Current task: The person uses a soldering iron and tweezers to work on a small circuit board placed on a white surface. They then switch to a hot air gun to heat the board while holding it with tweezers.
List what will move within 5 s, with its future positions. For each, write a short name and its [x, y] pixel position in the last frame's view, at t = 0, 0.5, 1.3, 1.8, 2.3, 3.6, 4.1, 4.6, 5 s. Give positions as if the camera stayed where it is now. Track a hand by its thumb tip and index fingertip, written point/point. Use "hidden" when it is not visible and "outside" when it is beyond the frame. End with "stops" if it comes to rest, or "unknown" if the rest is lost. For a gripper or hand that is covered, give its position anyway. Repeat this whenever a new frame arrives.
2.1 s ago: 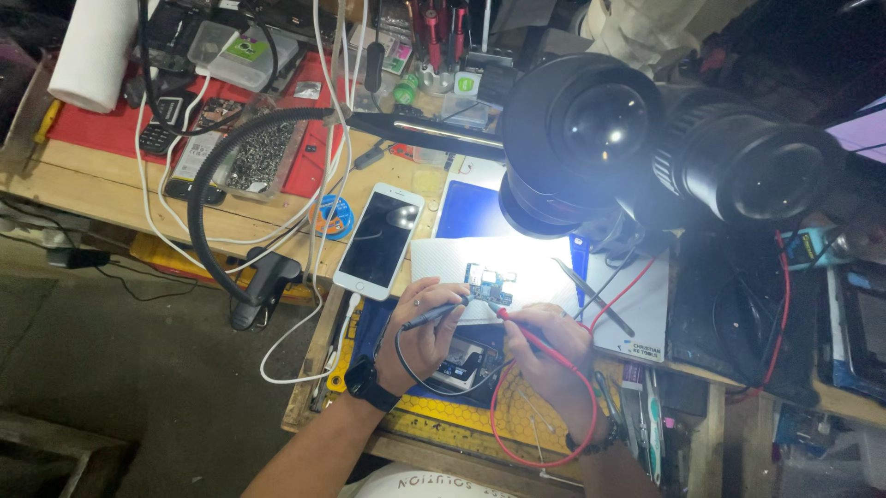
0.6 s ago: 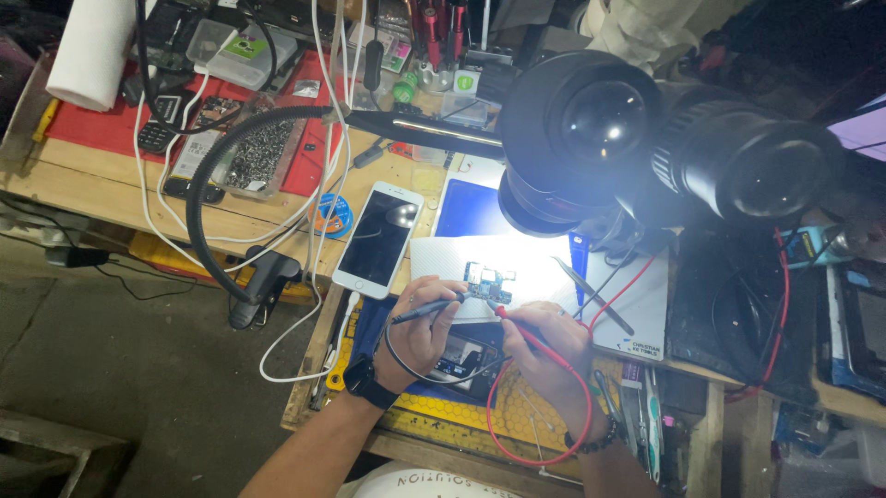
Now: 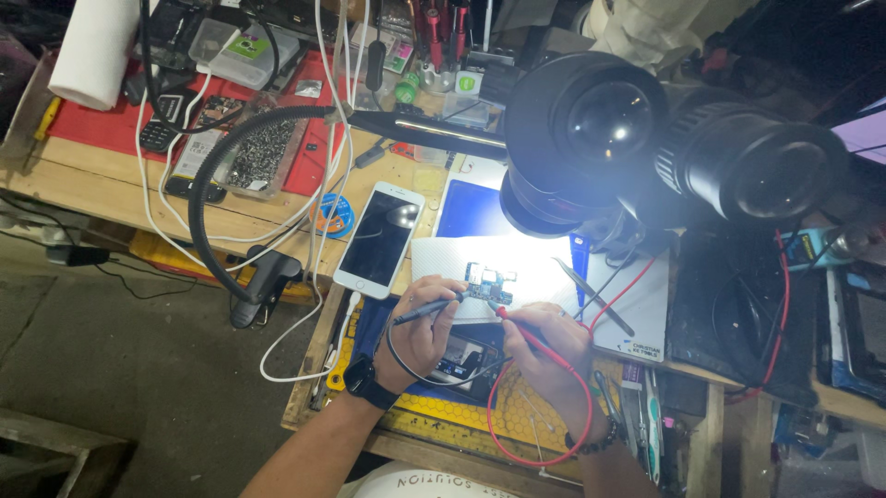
red multimeter probe: [527, 335] [534, 337] [550, 338] [559, 341] [564, 348] [548, 335] stops
black multimeter probe: [425, 310] [445, 318] [460, 325] [467, 325] [467, 332] [458, 319] stops
left hand: [455, 301]/[451, 293] [469, 307]/[465, 296] [480, 310]/[476, 301] [490, 309]/[485, 300] [491, 316]/[488, 306] [480, 304]/[477, 295] stops
right hand: [506, 321]/[508, 312] [512, 324]/[515, 314] [525, 324]/[529, 314] [534, 326]/[537, 314] [538, 332]/[541, 320] [523, 320]/[528, 309] stops

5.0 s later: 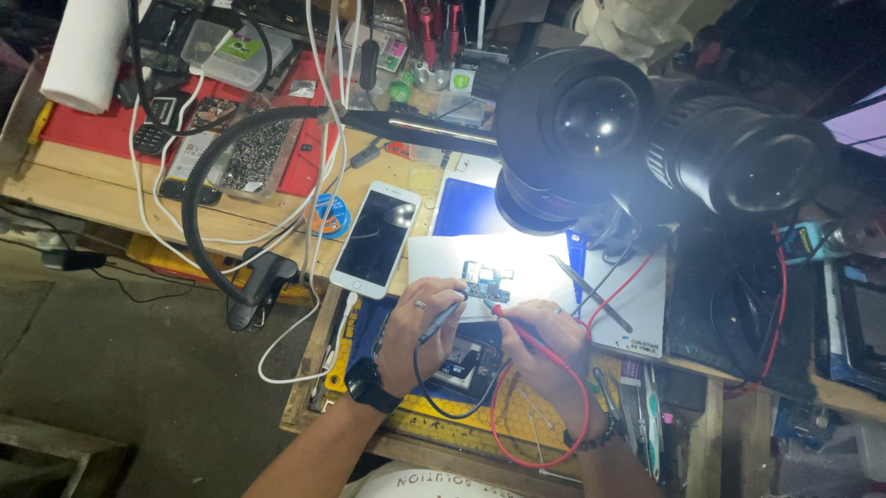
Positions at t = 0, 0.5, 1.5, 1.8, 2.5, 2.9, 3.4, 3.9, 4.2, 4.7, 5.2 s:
red multimeter probe: [525, 333] [534, 331] [544, 338] [542, 338] [523, 334] [519, 334] [538, 332] [532, 332] [527, 330] [514, 326] [516, 327]
black multimeter probe: [440, 320] [451, 315] [458, 321] [457, 321] [440, 319] [436, 320] [429, 320] [428, 317] [433, 315] stops
left hand: [462, 305]/[458, 297] [473, 301]/[470, 293] [481, 307]/[477, 299] [479, 307]/[476, 299] [460, 306]/[456, 298] [458, 305]/[454, 297] [452, 306]/[448, 297] [453, 306]/[448, 296] [456, 299]/[454, 291] stops
right hand: [502, 319]/[505, 309] [513, 317]/[516, 308] [522, 325]/[525, 316] [520, 323]/[524, 315] [499, 321]/[503, 310] [495, 321]/[499, 310] [515, 315]/[522, 310] [509, 318]/[515, 313] [505, 316]/[511, 307] [494, 316]/[497, 301] [497, 316]/[501, 304]

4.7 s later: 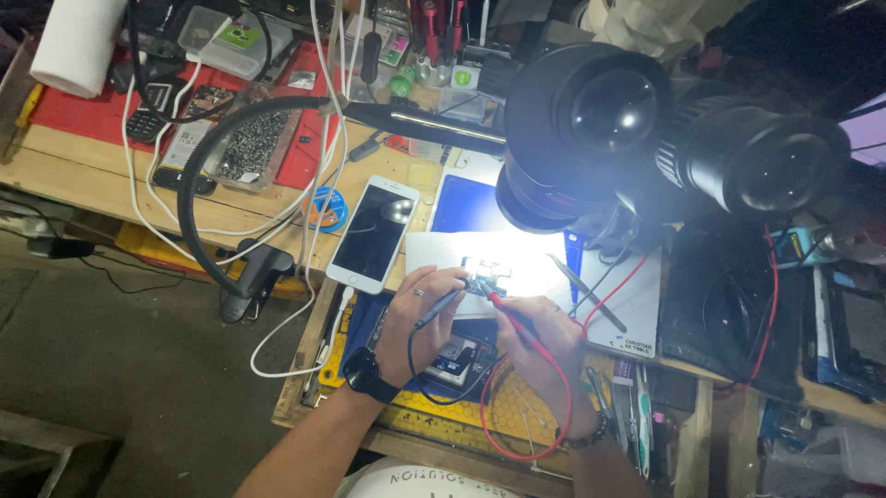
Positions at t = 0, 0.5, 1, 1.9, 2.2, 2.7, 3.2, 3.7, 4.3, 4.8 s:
red multimeter probe: [518, 324] [520, 325] [526, 326] [543, 330] [533, 325] [538, 322] [543, 326] [537, 322] [529, 324] [534, 329]
right hand: [498, 314]/[501, 298] [501, 314]/[506, 301] [505, 317]/[511, 304] [525, 313]/[533, 306] [515, 312]/[520, 300] [518, 310]/[530, 302] [526, 312]/[532, 309] [514, 310]/[523, 301] [506, 312]/[512, 303] [510, 315]/[517, 305]

